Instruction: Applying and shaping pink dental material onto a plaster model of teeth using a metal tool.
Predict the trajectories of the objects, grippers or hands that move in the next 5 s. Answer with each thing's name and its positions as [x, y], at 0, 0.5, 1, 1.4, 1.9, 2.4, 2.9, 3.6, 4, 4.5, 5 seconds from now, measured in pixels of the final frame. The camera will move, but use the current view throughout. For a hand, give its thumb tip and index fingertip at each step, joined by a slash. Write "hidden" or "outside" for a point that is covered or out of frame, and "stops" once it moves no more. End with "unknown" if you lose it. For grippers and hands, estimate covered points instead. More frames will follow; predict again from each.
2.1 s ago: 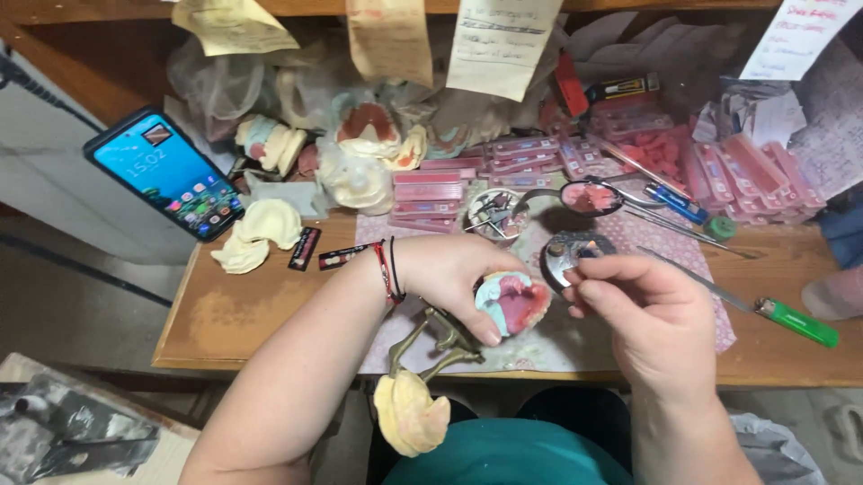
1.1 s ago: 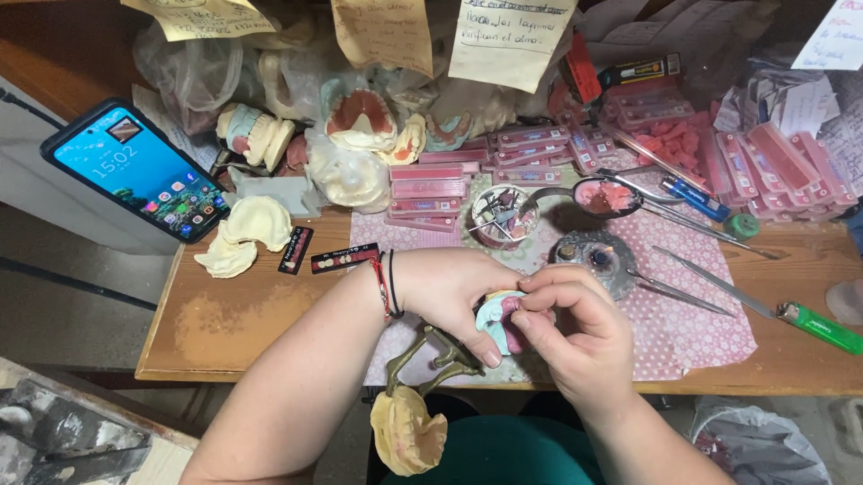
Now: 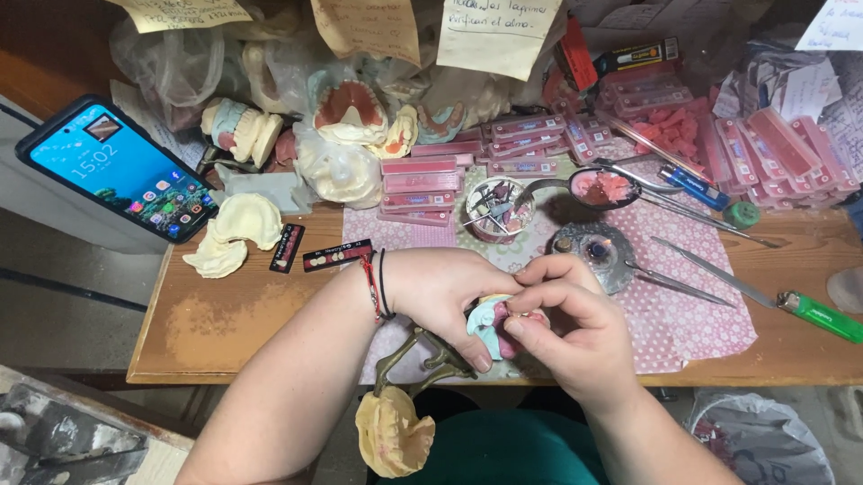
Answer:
plaster teeth models on a hinged brass articulator: [442, 366] [445, 369] [444, 366] [457, 364] [476, 297] [501, 333] [533, 339] [535, 342] [542, 341] [542, 338] [533, 340]
left hand: [483, 368]/[529, 323] [487, 372]/[509, 325] [488, 371]/[518, 334] [500, 373]/[529, 308] [500, 275]/[503, 195] [516, 323]/[537, 252] [511, 276]/[572, 286] [500, 338]/[521, 276] [513, 335]/[534, 281] [510, 334]/[528, 280] [479, 318]/[507, 270]
right hand: [510, 321]/[515, 310] [507, 321]/[510, 305] [513, 316]/[511, 304] [515, 360]/[596, 221] [471, 388]/[568, 311] [497, 426]/[573, 254] [534, 412]/[547, 253] [530, 413]/[538, 273] [532, 412]/[540, 272] [530, 409]/[542, 271] [530, 411]/[537, 277]

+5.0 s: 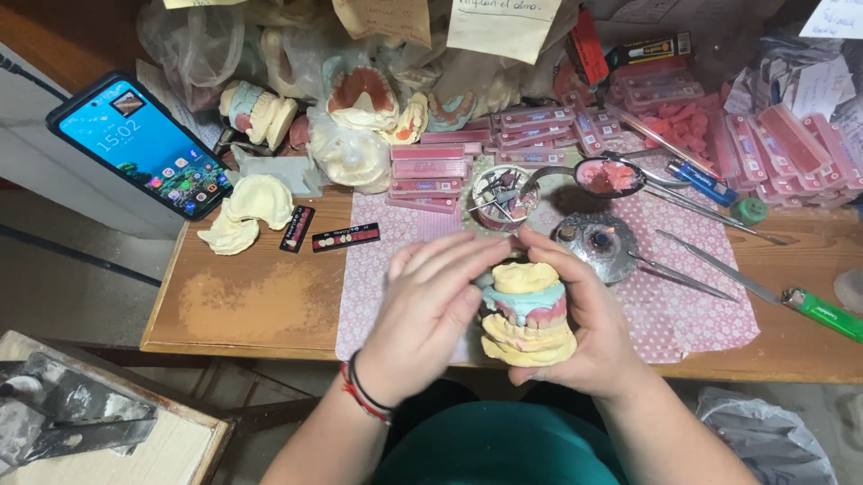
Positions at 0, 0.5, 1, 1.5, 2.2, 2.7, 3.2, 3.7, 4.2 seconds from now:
plaster teeth models on a hinged brass articulator: [527, 313] [501, 318] [488, 321] [496, 339] [512, 328] [521, 327] stops
left hand: [475, 287]/[505, 246] [451, 316]/[486, 263] [442, 316]/[478, 266] [471, 328]/[503, 277] [506, 363]/[511, 362] [514, 343]/[518, 350] [515, 345]/[518, 350] [508, 343]/[512, 348] [510, 340]/[511, 346]
right hand: [522, 381]/[534, 254] [490, 377]/[492, 260] [482, 389]/[497, 249] [514, 367]/[525, 257] [545, 341]/[526, 295] [546, 346]/[528, 295] [544, 345]/[524, 293] [545, 339]/[521, 290] [543, 338]/[519, 290]

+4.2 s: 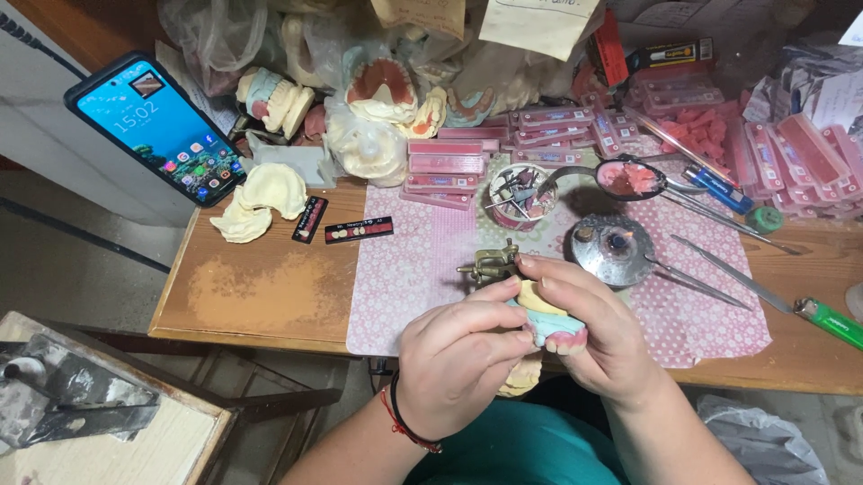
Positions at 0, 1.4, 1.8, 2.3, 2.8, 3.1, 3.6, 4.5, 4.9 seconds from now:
plaster teeth models on a hinged brass articulator: [541, 318] [519, 322] [508, 306] [505, 319] [508, 326] [511, 329] [518, 317] [511, 317] [512, 302]
left hand: [530, 336]/[532, 342] [501, 359]/[502, 258] [490, 344]/[487, 245] [496, 353]/[491, 267] [515, 360]/[494, 272] [512, 348]/[503, 272] [508, 339]/[504, 270] [460, 299]/[500, 254] [477, 294]/[486, 238]
right hand: [562, 336]/[539, 286] [527, 319]/[528, 257] [551, 346]/[520, 258] [519, 356]/[511, 282] [519, 352]/[510, 287] [510, 356]/[511, 276] [518, 356]/[531, 289] [512, 356]/[518, 280] [557, 376]/[529, 241]

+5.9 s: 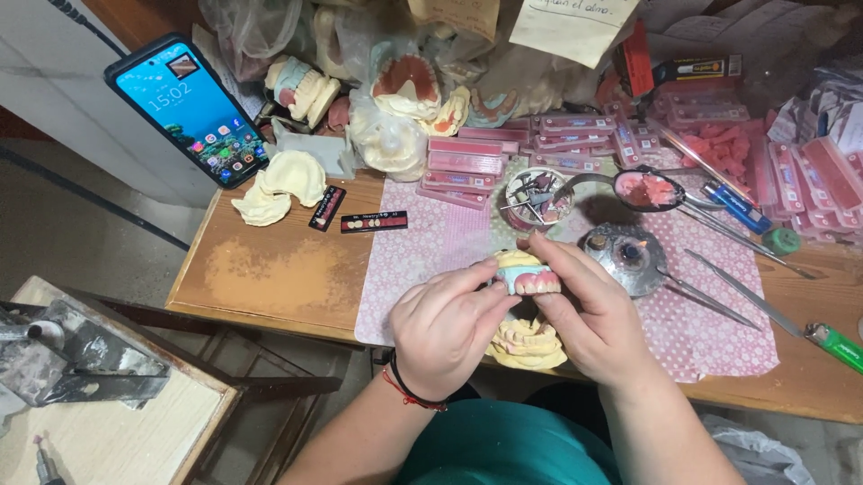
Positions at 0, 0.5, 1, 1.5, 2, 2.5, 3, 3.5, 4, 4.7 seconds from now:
plaster teeth models on a hinged brass articulator: [526, 299] [529, 298] [524, 305] [524, 318] [532, 338] [559, 326] [557, 328] [505, 297] [516, 310] [542, 331]
left hand: [512, 289]/[511, 286] [515, 288]/[502, 290] [510, 314]/[472, 267] [503, 348]/[513, 260] [539, 359]/[530, 284] [545, 411]/[551, 275] [494, 327]/[552, 246] [501, 269]/[477, 208] [523, 281]/[505, 218] [565, 303]/[560, 256]
right hand: [541, 294]/[536, 241] [542, 290]/[534, 241] [542, 295]/[531, 242] [562, 342]/[535, 247] [537, 366]/[536, 280] [563, 378]/[554, 269] [585, 373]/[560, 245] [531, 399]/[577, 245] [585, 413]/[622, 317] [823, 335]/outside

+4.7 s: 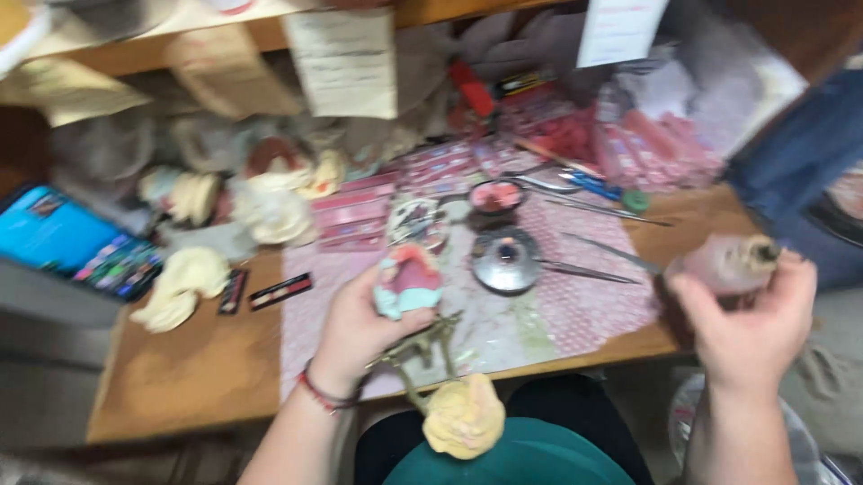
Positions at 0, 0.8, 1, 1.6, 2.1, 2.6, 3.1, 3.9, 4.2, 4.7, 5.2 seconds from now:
plaster teeth models on a hinged brass articulator: [429, 348] [427, 361] [428, 361] [422, 353] [422, 352] [434, 358] [430, 360] [428, 366] stops
translucent plastic bottle with wick top: [721, 267] [481, 323] [482, 324] [726, 236] [744, 242] stops
flat metal wax knife: [616, 252] [616, 252] [616, 252] [616, 252] [616, 252] [589, 238] [556, 271] [426, 310] [422, 312] stops
left hand: [439, 317]/[430, 275] [445, 330]/[437, 295] [445, 331]/[433, 302] [427, 324]/[419, 276] [428, 324]/[419, 274] [441, 329]/[430, 282] [437, 331]/[430, 283] [438, 337]/[434, 284] [439, 338]/[432, 280] [439, 339]/[433, 283] [438, 342]/[438, 287]
right hand: [678, 273]/[755, 255] [454, 363]/[481, 297] [455, 364]/[481, 299] [688, 248]/[744, 227] [684, 247]/[685, 245] [620, 262]/[621, 251] [561, 292]/[546, 274] [450, 321]/[444, 306] [441, 322]/[438, 308] stops

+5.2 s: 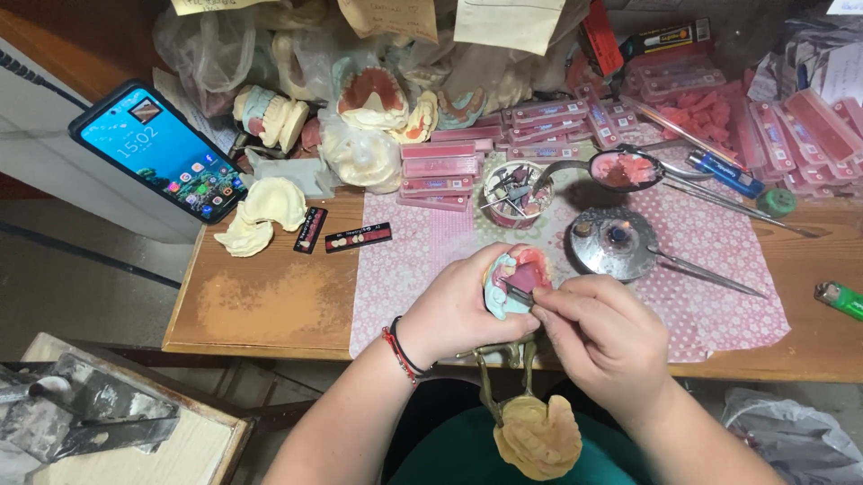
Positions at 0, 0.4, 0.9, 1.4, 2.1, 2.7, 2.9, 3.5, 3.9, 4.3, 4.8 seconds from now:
plaster teeth models on a hinged brass articulator: [512, 350] [513, 351] [512, 350] [511, 352] [508, 352] [508, 351] [506, 351] [515, 348] [508, 354] [509, 346] [455, 312]
flat metal wax knife: [522, 296] [524, 296] [525, 294] [520, 299] [518, 300] [518, 299] [516, 302] [582, 313] [524, 322] [734, 380] outside
left hand: [534, 324]/[538, 263] [533, 324]/[536, 270] [532, 323]/[536, 269] [529, 323]/[530, 274] [523, 325]/[531, 272] [529, 325]/[534, 270] [524, 325]/[534, 268] [533, 319]/[532, 269] [534, 320]/[535, 255] [532, 313]/[534, 261] [443, 225]/[433, 231]
right hand: [544, 306]/[541, 294] [544, 309]/[543, 294] [546, 303]/[542, 291] [538, 311]/[537, 299] [536, 315]/[538, 302] [541, 310]/[540, 297] [533, 317]/[533, 302] [579, 322]/[586, 296] [513, 320]/[516, 303] [700, 343]/[692, 350] outside

